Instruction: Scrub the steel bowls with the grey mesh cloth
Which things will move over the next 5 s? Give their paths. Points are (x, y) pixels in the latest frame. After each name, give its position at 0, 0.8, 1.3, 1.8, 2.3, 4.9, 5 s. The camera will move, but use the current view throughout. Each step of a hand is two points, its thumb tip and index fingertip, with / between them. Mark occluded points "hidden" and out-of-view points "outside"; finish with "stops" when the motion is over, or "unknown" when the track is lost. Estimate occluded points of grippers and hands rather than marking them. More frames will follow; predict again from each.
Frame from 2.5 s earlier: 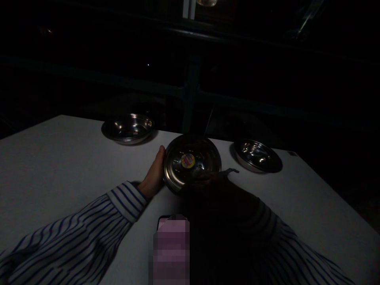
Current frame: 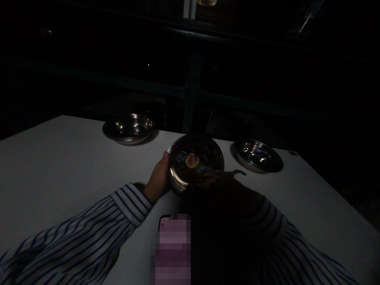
grey mesh cloth: (209, 173) (208, 174) (198, 183) (208, 170) (199, 184) hidden (206, 171)
right hand: (201, 198)/(195, 191) (198, 200)/(196, 191) (182, 201)/(176, 187) (203, 193)/(197, 186) (187, 197)/(178, 188) unknown

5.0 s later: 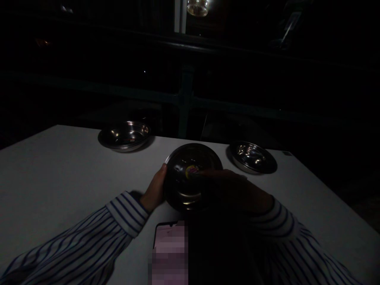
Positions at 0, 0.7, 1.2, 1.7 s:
steel bowl with yellow sticker: (194, 177) (192, 180) (191, 184) (190, 185)
grey mesh cloth: (202, 177) (203, 167) (201, 167) (189, 175)
left hand: (166, 163)/(181, 161) (175, 167)/(182, 175) (177, 167)/(174, 171) (182, 166)/(181, 170)
right hand: (205, 187)/(192, 179) (209, 164)/(201, 157) (207, 166)/(197, 157) (197, 174)/(185, 162)

